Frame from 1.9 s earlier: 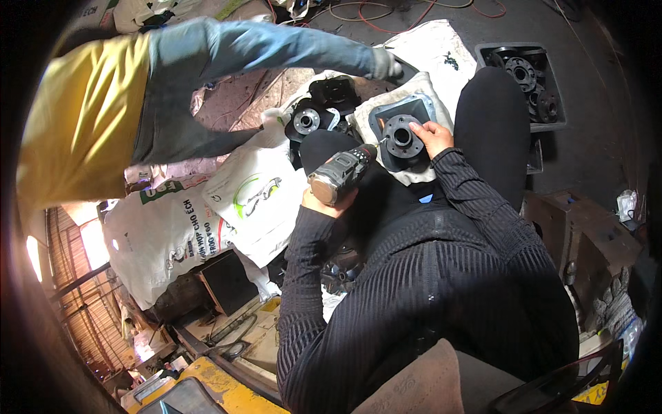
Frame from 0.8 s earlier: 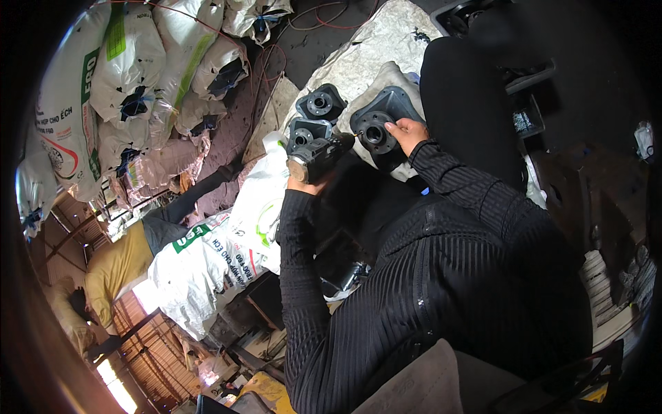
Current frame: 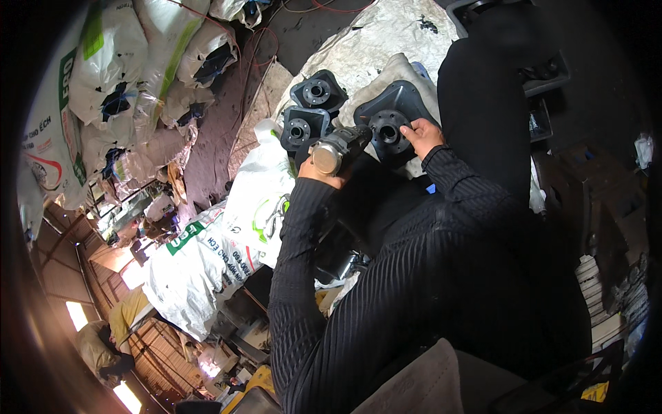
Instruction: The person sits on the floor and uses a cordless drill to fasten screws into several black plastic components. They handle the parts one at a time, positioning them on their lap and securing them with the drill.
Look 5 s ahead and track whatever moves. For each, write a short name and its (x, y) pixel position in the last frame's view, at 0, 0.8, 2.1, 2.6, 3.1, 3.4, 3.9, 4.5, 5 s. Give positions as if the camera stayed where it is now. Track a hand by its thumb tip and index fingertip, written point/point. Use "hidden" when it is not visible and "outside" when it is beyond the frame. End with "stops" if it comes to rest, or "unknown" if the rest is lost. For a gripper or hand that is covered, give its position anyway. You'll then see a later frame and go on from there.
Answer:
grey cordless drill: (339, 150) (353, 211) (342, 226) (340, 225) (339, 226) (350, 230) (339, 193) (340, 209) (356, 220)
handful of small silver screws: hidden (422, 152) (420, 176) (418, 168) (417, 165) (425, 155) (436, 139) (410, 168) (407, 173)
left hand: (347, 170)/(334, 151) (366, 222)/(357, 195) (358, 251)/(350, 228) (358, 249)/(349, 230) (353, 249)/(347, 229) (358, 247)/(348, 214) (352, 211)/(335, 183) (351, 232)/(339, 206) (360, 228)/(348, 199)
right hand: (401, 129)/(409, 128) (415, 139)/(401, 131) (405, 169)/(397, 172) (406, 159)/(397, 161) (402, 169)/(397, 171) (402, 167)/(396, 173) (423, 135)/(414, 137) (394, 149)/(388, 160) (391, 154)/(383, 161)

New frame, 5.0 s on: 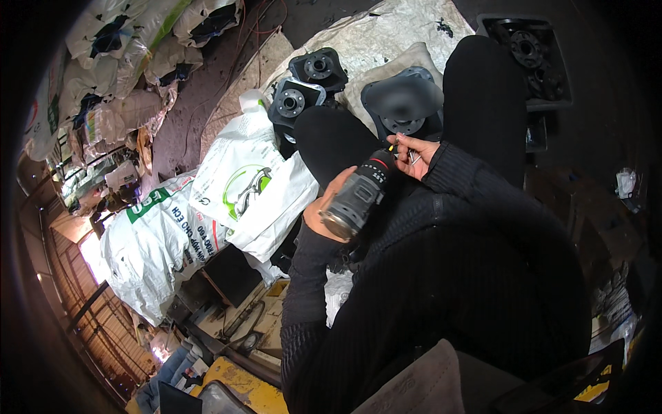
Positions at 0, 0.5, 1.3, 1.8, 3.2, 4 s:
grey cordless drill: (357, 198) (342, 172) (365, 156) (369, 157) (344, 182) (348, 198)
handful of small silver screws: (413, 157) (424, 161) (435, 154) (443, 135) (421, 132) (423, 156)
left hand: (360, 206)/(351, 173) (354, 190)/(342, 160) (360, 185)/(345, 158) (364, 180)/(359, 150) (357, 210)/(354, 186) (356, 216)/(360, 181)
right hand: (400, 135)/(389, 142) (415, 146)/(404, 148) (427, 152)/(412, 148) (437, 129)/(419, 124) (421, 135)/(407, 121) (425, 163)/(409, 158)

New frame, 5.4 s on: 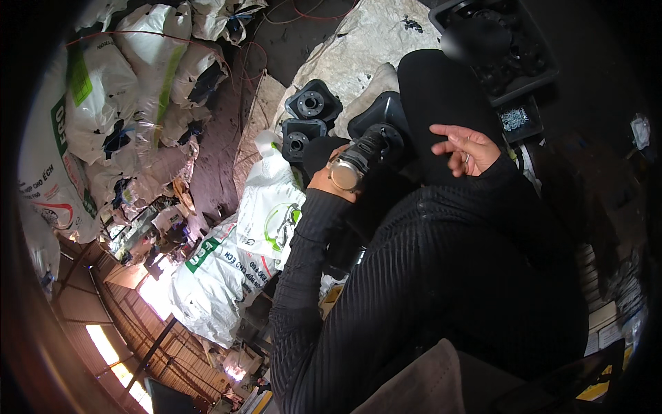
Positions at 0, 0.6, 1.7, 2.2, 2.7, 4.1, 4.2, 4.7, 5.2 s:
grey cordless drill: (358, 159) (353, 161) (362, 222) (361, 221) (377, 238) (368, 187) (370, 184) (368, 173) (372, 234)
black plastic housing with round flange: (380, 126) (380, 126) (380, 126) (380, 126) (380, 126) (378, 125) (378, 125) (381, 117) (334, 74)
handful of small silver screws: (464, 156) (452, 148) (423, 149) (416, 164) (415, 166) hidden hidden hidden hidden
left hand: (357, 189)/(347, 156) (366, 185)/(350, 162) (375, 232)/(358, 201) (373, 226)/(359, 203) (375, 234)/(367, 213) (371, 207)/(363, 173) (371, 207)/(364, 172) (370, 202)/(357, 175) (379, 241)/(365, 216)
right hand: (453, 136)/(436, 131) (449, 140)/(437, 123) (423, 135)/(413, 121) (408, 144)/(404, 135) (403, 149)/(398, 141) (389, 151)/(388, 152) (389, 151)/(388, 151) (389, 143)/(388, 143) (345, 100)/(348, 94)

